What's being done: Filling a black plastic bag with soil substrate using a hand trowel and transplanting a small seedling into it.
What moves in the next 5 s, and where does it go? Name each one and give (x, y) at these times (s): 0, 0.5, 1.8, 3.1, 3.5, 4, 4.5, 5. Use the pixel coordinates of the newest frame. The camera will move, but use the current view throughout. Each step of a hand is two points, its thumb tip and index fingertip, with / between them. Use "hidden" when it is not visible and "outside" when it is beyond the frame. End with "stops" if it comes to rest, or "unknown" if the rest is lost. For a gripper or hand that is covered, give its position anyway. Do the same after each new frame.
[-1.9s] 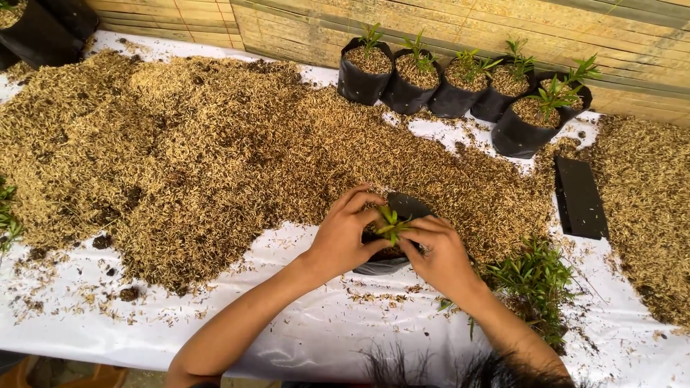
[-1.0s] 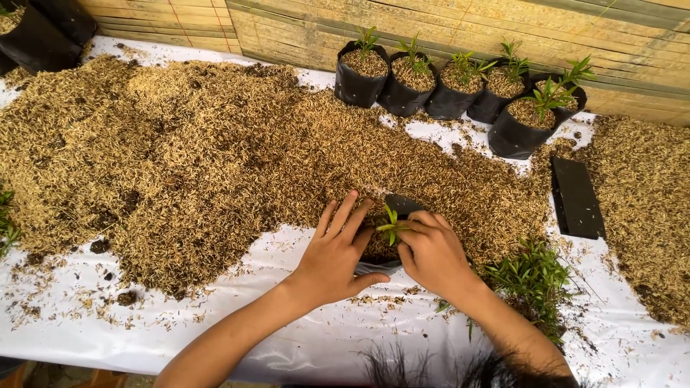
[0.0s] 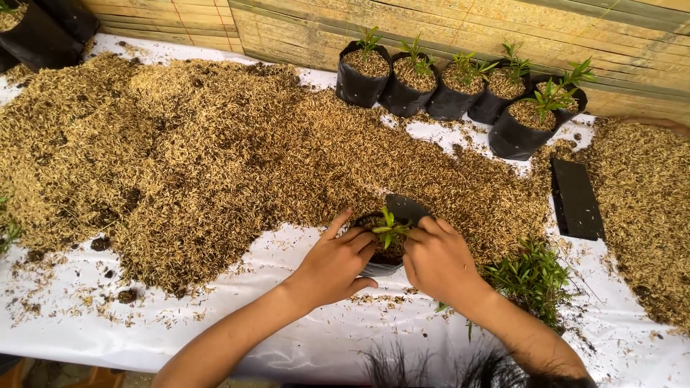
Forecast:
black hand trowel: (413, 212) (413, 212) (422, 221) (395, 178) (399, 178) (453, 213) (426, 228) (468, 210)
left hand: (376, 285)/(372, 247) (374, 279)/(377, 248) (382, 289)/(378, 257) (374, 279)/(363, 215) (373, 282)/(363, 216) (375, 278)/(371, 249) (369, 267)/(367, 260) (383, 278)/(391, 218)
right hand: (410, 254)/(413, 255) (406, 264)/(396, 254) (439, 240)/(438, 233) (410, 190)/(408, 179) (422, 188)/(413, 178) (477, 217)/(462, 205) (451, 233)/(439, 223) (488, 228)/(491, 210)

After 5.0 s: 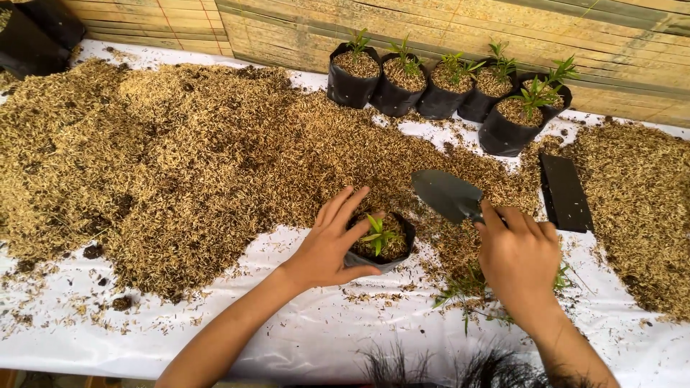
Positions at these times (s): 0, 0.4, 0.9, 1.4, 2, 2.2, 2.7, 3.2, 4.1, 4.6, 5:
black hand trowel: (461, 203) (433, 210) (437, 214) (437, 214) (432, 211) (444, 213) (371, 192) (421, 191) (423, 208) stops
left hand: (380, 273)/(386, 213) (382, 291)/(369, 247) (381, 280)/(370, 241) (386, 282)/(376, 234) (364, 281)/(373, 247) (364, 267)/(358, 263) (335, 242)/(336, 242) (334, 245)/(336, 242) (382, 272)/(371, 224) (385, 282)/(379, 235) (391, 276)/(380, 235)
right hand: (482, 221)/(484, 203) (443, 229)/(445, 215) (403, 271)/(383, 255) (404, 261)/(391, 241) (442, 241)/(454, 231) (464, 242)/(465, 228) (404, 213)/(387, 194) (459, 215)/(445, 195) (441, 233)/(440, 218) (407, 267)/(391, 245) (408, 253)/(394, 236)

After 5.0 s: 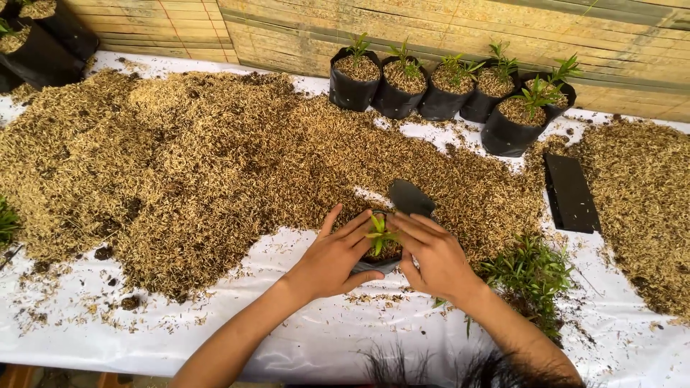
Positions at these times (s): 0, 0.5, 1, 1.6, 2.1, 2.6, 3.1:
black plastic bag with seedling: (377, 244) (377, 244) (377, 243) (459, 139) (472, 119) (466, 119) (466, 119)
left hand: (387, 276)/(377, 236) (377, 284)/(372, 252) (365, 277)/(347, 226) (441, 172)/(430, 122) (460, 139)/(446, 105) (436, 146)/(436, 117) (368, 242)/(364, 209)
right hand: (404, 253)/(391, 237) (407, 273)/(387, 254) (380, 281)/(394, 225) (456, 183)/(473, 138) (464, 146)/(502, 119) (468, 146)/(496, 126) (366, 249)/(368, 213)

